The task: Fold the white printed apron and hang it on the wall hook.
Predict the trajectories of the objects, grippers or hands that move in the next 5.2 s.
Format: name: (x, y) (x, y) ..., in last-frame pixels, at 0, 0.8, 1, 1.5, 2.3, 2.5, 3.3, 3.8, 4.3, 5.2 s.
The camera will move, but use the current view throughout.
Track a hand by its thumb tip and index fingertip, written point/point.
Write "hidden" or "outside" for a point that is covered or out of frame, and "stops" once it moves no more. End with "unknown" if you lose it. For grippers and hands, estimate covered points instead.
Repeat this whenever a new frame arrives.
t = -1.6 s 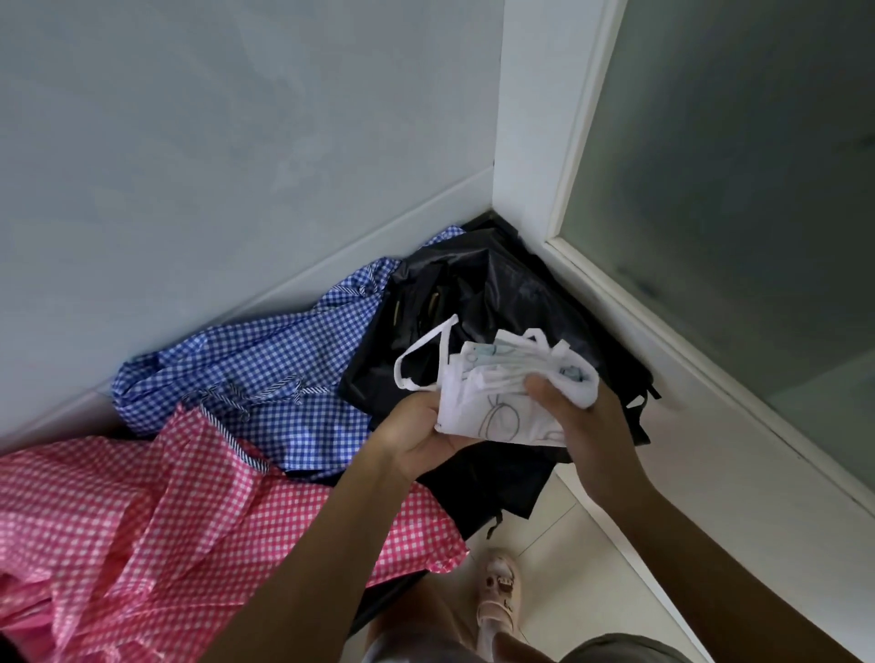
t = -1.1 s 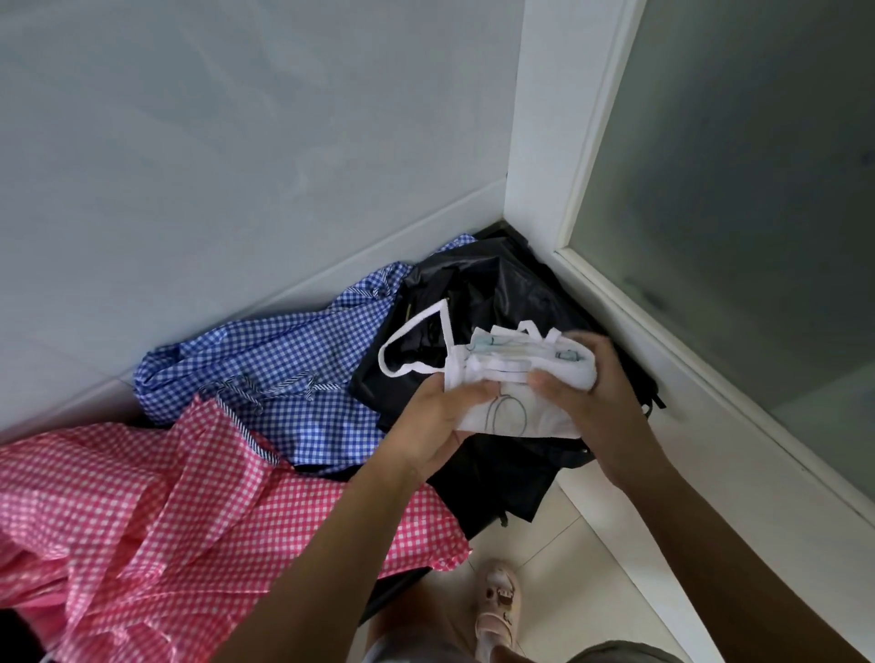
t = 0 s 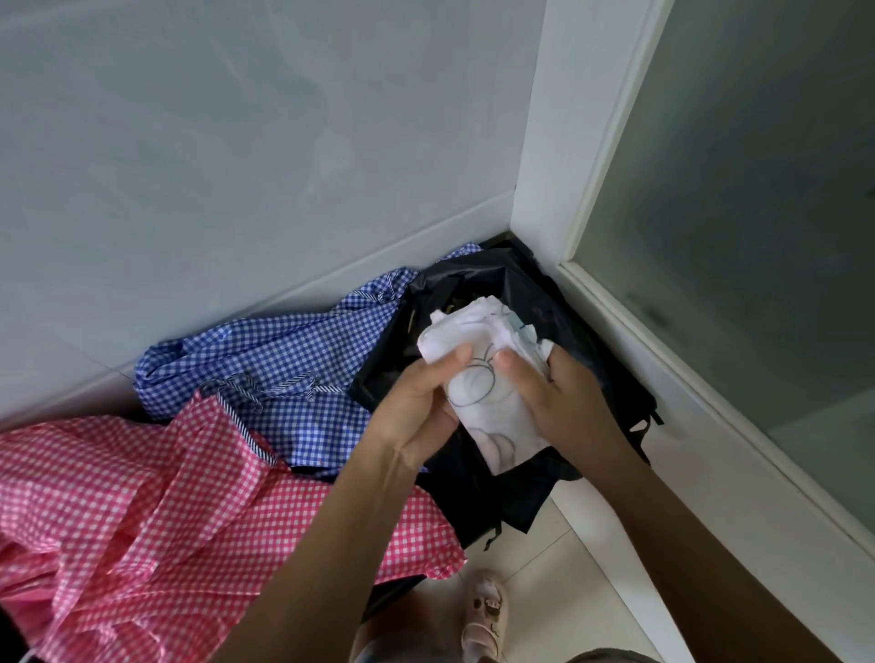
white printed apron: (485, 380) (499, 403) (499, 392) (490, 391) (480, 409) (471, 436) (422, 337) (383, 322) (398, 292) (460, 328)
left hand: (480, 348)/(498, 343) (488, 410)/(500, 407) (492, 396)/(529, 392) (502, 384)/(519, 370) (489, 419)/(506, 384) (473, 450)/(496, 415) (406, 321)/(439, 323) (346, 312)/(393, 297) (394, 284)/(424, 272) (463, 349)/(479, 321)
right hand: (498, 352)/(508, 368) (482, 443)/(505, 403) (485, 404)/(511, 376) (501, 348)/(501, 372) (506, 372)/(490, 363) (489, 386)/(476, 312) (446, 424)/(432, 426) (497, 355)/(561, 376) (509, 268)/(479, 247) (484, 316)/(484, 303)

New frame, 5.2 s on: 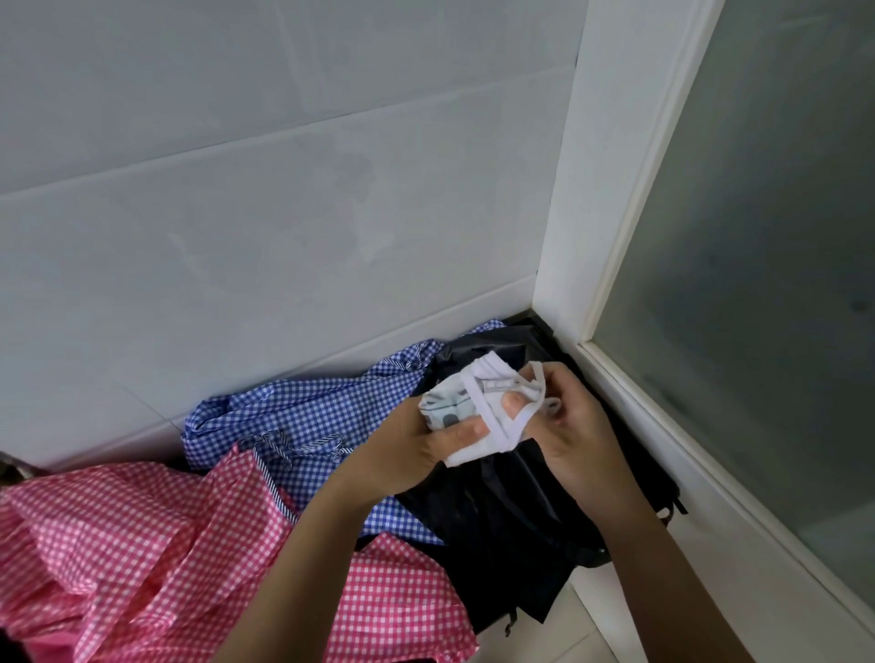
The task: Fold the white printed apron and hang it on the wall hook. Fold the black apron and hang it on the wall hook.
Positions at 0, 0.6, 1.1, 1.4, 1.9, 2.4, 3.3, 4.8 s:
white printed apron: (481, 406) (461, 401) (382, 293) (370, 138) hidden hidden hidden hidden
left hand: (483, 425)/(499, 399) (476, 428)/(487, 398) (394, 338)/(393, 314) (401, 207)/(388, 154) outside outside unknown
right hand: (503, 398)/(503, 384) (471, 395)/(477, 397) (411, 291)/(414, 243) (414, 137)/(422, 140) outside outside unknown

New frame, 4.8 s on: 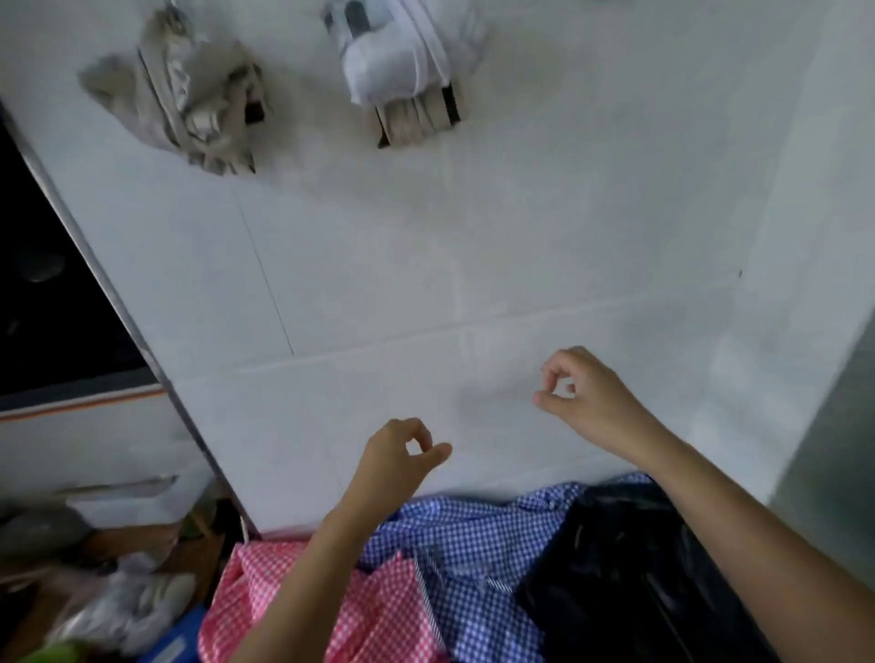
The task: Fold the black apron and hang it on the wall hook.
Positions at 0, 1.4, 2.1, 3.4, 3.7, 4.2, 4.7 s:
black apron with gold print: (636, 581) (639, 624) (549, 508) outside hidden outside outside
left hand: (450, 445)/(427, 457) (597, 591)/(557, 507) (444, 455)/(435, 465) outside outside outside outside
right hand: (536, 401)/(547, 393) (609, 520)/(593, 521) outside/(640, 635) outside outside outside outside

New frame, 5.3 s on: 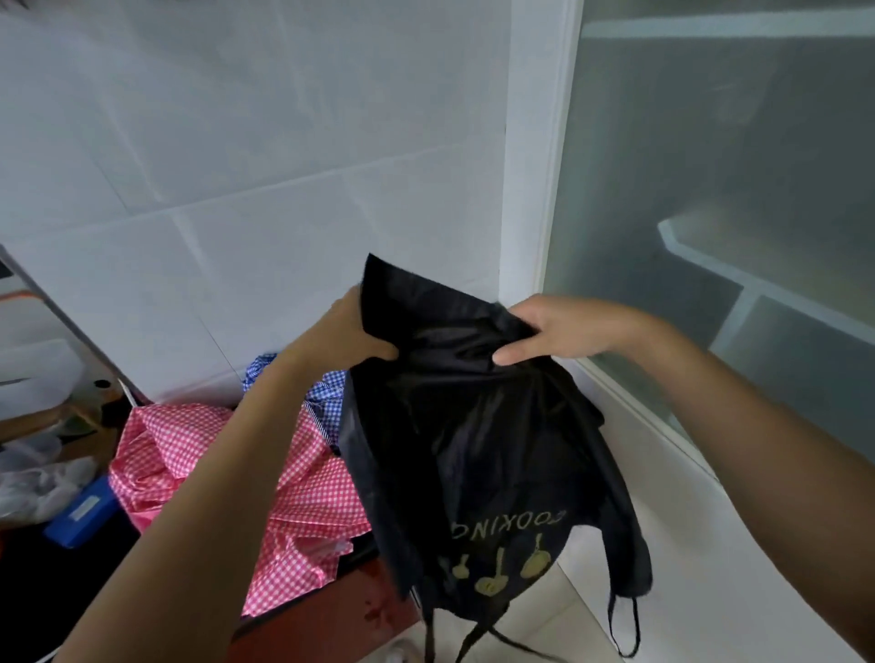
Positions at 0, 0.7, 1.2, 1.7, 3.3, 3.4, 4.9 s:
black apron with gold print: (479, 444) (451, 400) (436, 400) (407, 386) (432, 466) (434, 467) (427, 425)
left hand: (404, 361)/(388, 302) (403, 297)/(413, 325) (339, 323)/(349, 336) (303, 375)/(300, 355) unknown
right hand: (492, 362)/(495, 361) (496, 325)/(493, 338) (483, 319)/(473, 322) (444, 284)/(444, 285) (511, 512)/(530, 499) (526, 513)/(539, 492) (442, 396)/(435, 368)

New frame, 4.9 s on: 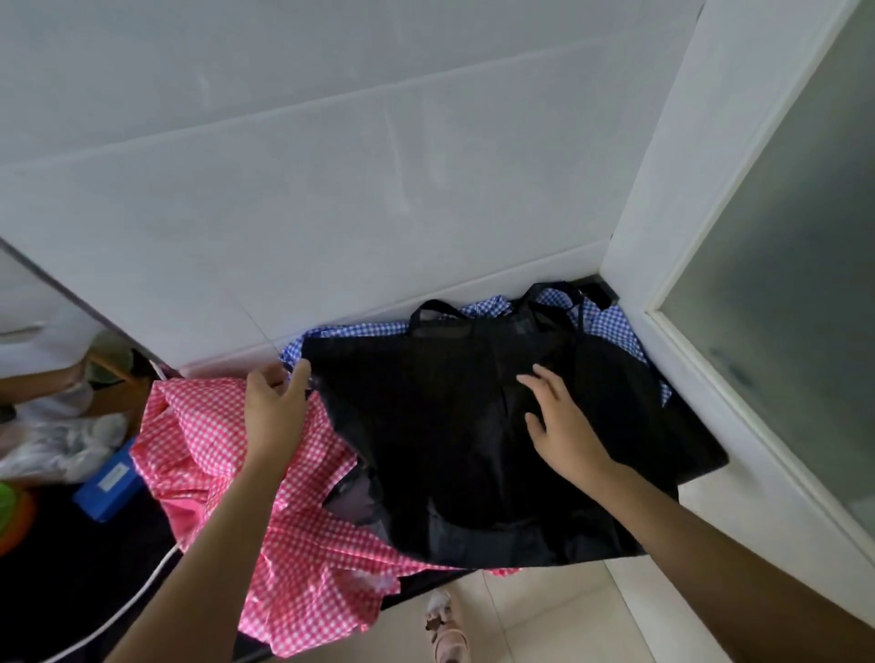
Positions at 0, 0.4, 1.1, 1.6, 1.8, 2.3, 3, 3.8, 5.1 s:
black apron with gold print: (492, 437) (492, 437) (495, 442) (487, 460) (486, 480) (480, 485) (481, 471) (453, 452) (464, 441)
left hand: (305, 357)/(297, 369) (383, 507)/(334, 461) (326, 490)/(341, 506) (289, 541)/(275, 587) (312, 580)/(304, 591) (317, 485)/(307, 459) (406, 356)/(399, 357) (523, 468)/(479, 424) (460, 479)/(501, 436)
right hand: (527, 415)/(520, 376) (500, 591)/(507, 509) (530, 566)/(506, 501) (620, 582)/(594, 542) (617, 614)/(585, 543) (571, 489)/(563, 447) (565, 350)/(569, 351) (595, 410)/(599, 387) (713, 467)/(704, 427)

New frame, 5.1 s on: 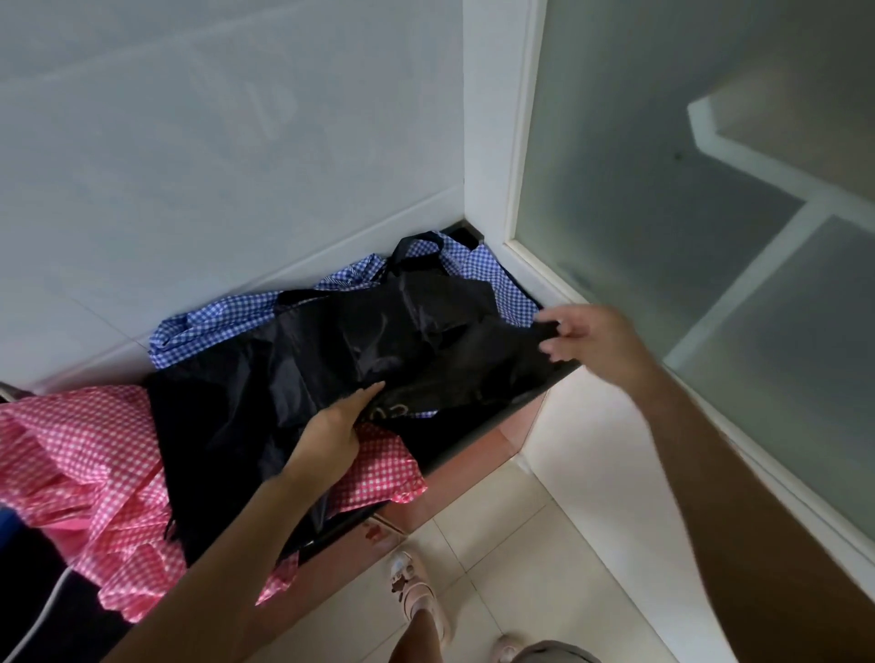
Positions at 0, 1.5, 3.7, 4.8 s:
black apron with gold print: (349, 390) (372, 399) (370, 417) (363, 396)
left hand: (345, 423)/(377, 374) (322, 321)/(312, 314) (369, 530)/(373, 465) (336, 468)/(348, 470)
right hand: (546, 352)/(536, 321) (481, 370)/(488, 349) (606, 436)/(607, 428) (604, 371)/(597, 380)

